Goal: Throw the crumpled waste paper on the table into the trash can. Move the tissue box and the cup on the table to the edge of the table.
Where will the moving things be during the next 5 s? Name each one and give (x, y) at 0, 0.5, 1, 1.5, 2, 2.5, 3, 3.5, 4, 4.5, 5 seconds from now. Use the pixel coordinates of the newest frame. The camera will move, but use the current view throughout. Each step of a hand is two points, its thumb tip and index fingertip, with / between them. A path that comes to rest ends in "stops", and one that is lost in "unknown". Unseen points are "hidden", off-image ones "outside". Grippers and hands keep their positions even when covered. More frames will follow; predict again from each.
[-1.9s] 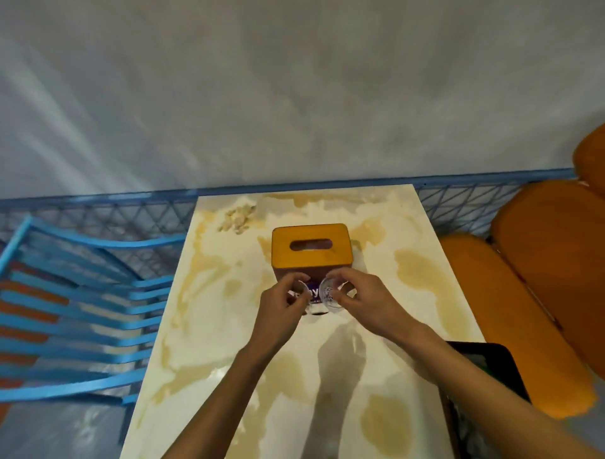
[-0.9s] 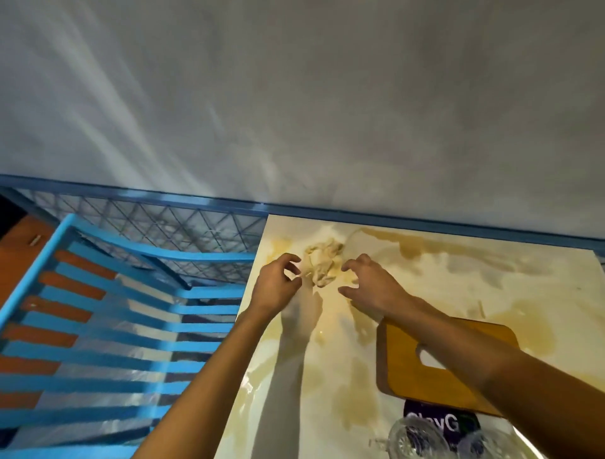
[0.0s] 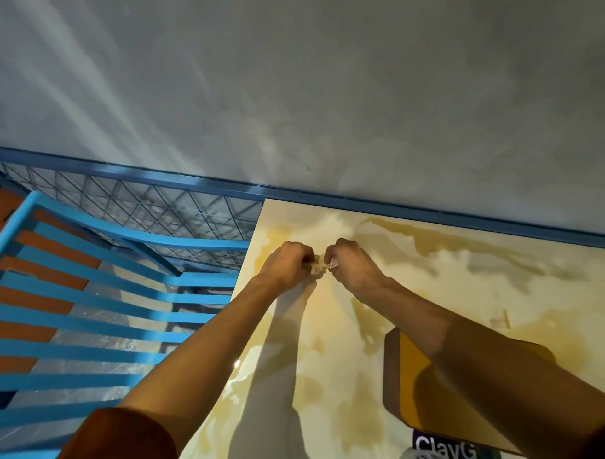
crumpled waste paper: (320, 266) (354, 283) outside hidden hidden outside outside outside hidden hidden hidden
left hand: (312, 265)/(312, 259) (353, 286)/(349, 282) outside/(573, 439) unknown
right hand: (338, 267)/(327, 262) (365, 288)/(360, 275) outside unknown

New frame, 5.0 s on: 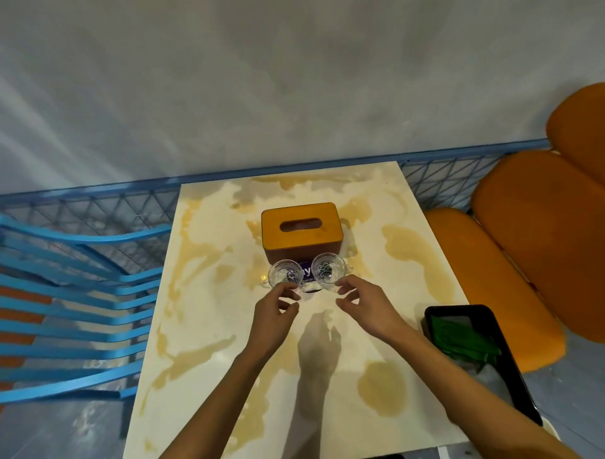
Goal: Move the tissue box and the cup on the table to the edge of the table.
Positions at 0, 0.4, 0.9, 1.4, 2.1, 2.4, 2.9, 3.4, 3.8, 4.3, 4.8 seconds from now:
orange-topped tissue box: (302, 231) (302, 231) (302, 231) (302, 236) (343, 187) (376, 159) (384, 161) stops
left hand: (294, 306)/(298, 288) (290, 286)/(292, 270) (281, 249)/(277, 236) (275, 230)/(261, 225) (322, 178)/(311, 169) (357, 150)/(350, 144) (361, 154)/(357, 147) (357, 156)/(352, 147) (341, 166)/(346, 158) (309, 228)/(316, 222) (294, 295)/(294, 258)
right hand: (338, 300)/(337, 286) (331, 281)/(329, 268) (334, 242)/(335, 230) (325, 220)/(329, 216) (373, 171)/(379, 165) (405, 144)/(407, 143) (412, 143)/(415, 143) (408, 144)/(413, 142) (388, 148)/(387, 142) (334, 235)/(329, 230) (329, 285)/(316, 253)

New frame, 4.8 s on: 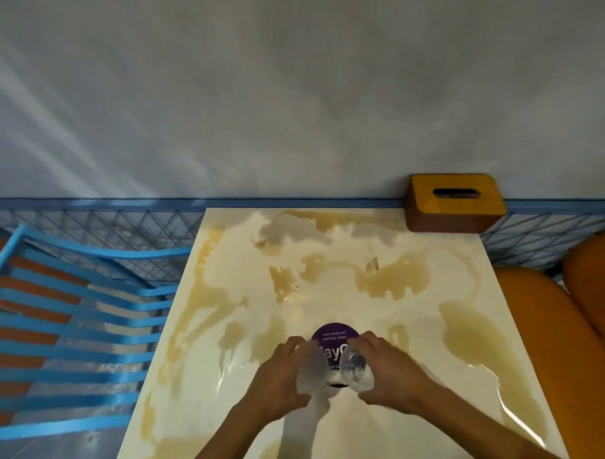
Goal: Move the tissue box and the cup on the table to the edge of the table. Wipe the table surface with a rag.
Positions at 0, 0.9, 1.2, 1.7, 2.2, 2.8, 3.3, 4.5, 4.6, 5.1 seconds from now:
clear glass cup: (311, 367) (233, 204) (232, 200) (231, 198) (227, 206) stops
clear glass cup: (356, 367) (266, 205) (253, 198) (252, 200) (259, 206) stops
left hand: (311, 398)/(318, 342) (238, 215)/(224, 189) (238, 209)/(222, 185) (238, 208)/(222, 184) (236, 220)/(224, 190) (251, 256)/(262, 249) (287, 355)/(305, 356) outside outside outside
right hand: (360, 395)/(347, 339) (256, 217)/(264, 191) (247, 212)/(253, 188) (247, 213)/(253, 188) (248, 208)/(254, 181) (275, 241)/(274, 248) (331, 346)/(326, 354) outside outside outside

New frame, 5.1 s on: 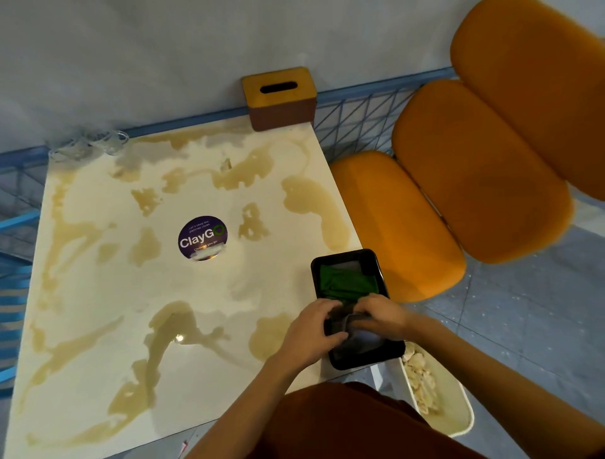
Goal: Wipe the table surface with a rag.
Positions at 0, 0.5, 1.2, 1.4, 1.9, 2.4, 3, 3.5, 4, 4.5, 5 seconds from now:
gray rag: (352, 327) (339, 326) (197, 378) (185, 417) (126, 415) (52, 436) (167, 389) (84, 415) (63, 369) (172, 355) (157, 328)
left hand: (349, 333)/(343, 305) (320, 318)/(319, 314) (127, 425)/(130, 415) outside (7, 433)/(28, 428) outside/(32, 425) outside/(24, 407) outside/(14, 406) outside/(21, 374) (3, 358)/(27, 354) (7, 354)/(28, 351)
right hand: (350, 323)/(361, 328) (333, 325)/(327, 316) (206, 398)/(187, 380) outside/(162, 407) (87, 447)/(96, 406) outside/(10, 424) (131, 413)/(136, 375) (39, 448)/(40, 409) (20, 391)/(23, 357) (137, 372)/(140, 338) (121, 345)/(125, 313)

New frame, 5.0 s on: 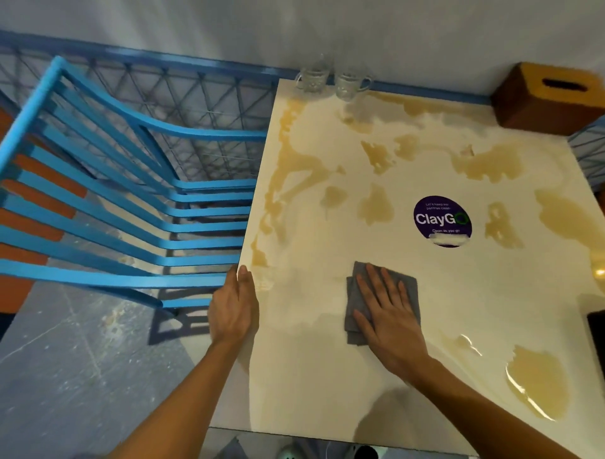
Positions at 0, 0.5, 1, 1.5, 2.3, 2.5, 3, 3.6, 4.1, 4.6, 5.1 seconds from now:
gray rag: (383, 304) (274, 269) (322, 258) (376, 250) (285, 200) (282, 222) (283, 209) (305, 177) (388, 186) (338, 164) (293, 138)
left hand: (243, 267)/(242, 270) (234, 269)/(244, 271) (254, 271)/(235, 259) (256, 252)/(240, 242) (253, 200)/(245, 205) (251, 201)/(240, 205) (248, 190)/(259, 187) (272, 146)/(263, 142) (279, 140)/(270, 131) (273, 133)/(267, 129) (271, 121)/(268, 118)
right hand: (357, 308)/(364, 272) (245, 278)/(248, 243) (298, 260)/(307, 229) (354, 251)/(359, 222) (261, 202)/(266, 176) (255, 228)/(260, 199) (259, 216)/(266, 189) (284, 177)/(292, 154) (368, 186)/(377, 165) (318, 164)/(324, 144) (273, 139)/(278, 117)

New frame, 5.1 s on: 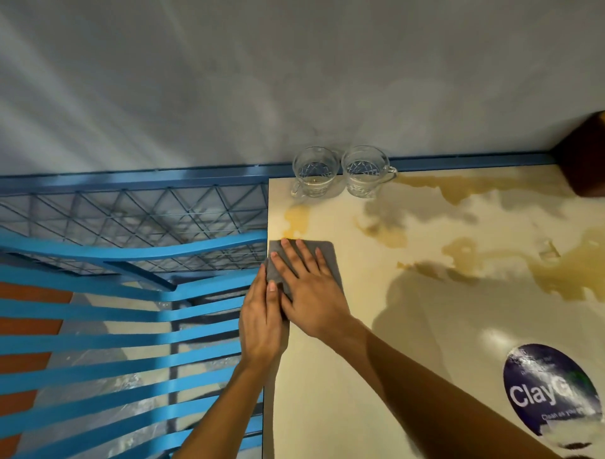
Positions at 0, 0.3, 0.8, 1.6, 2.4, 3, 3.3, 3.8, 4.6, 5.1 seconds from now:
gray rag: (303, 277) (318, 273) (422, 268) (300, 234) (325, 316) (323, 452) (323, 366) (304, 265) outside (369, 412)
left hand: (272, 279)/(265, 258) (280, 264)/(272, 246) (285, 255)/(274, 238) (271, 235)/(265, 221) (285, 324)/(267, 293) (275, 443)/(262, 394) (276, 344)/(271, 315) (267, 320)/(265, 301) (238, 415)/(262, 401) (263, 352)/(269, 344)
right hand: (276, 286)/(278, 249) (290, 278)/(294, 241) (395, 270)/(396, 237) (274, 244)/(273, 209) (296, 323)/(300, 281) outside/(286, 416) (290, 379)/(291, 330) (275, 274)/(280, 236) outside/(281, 450) (348, 440)/(343, 383)

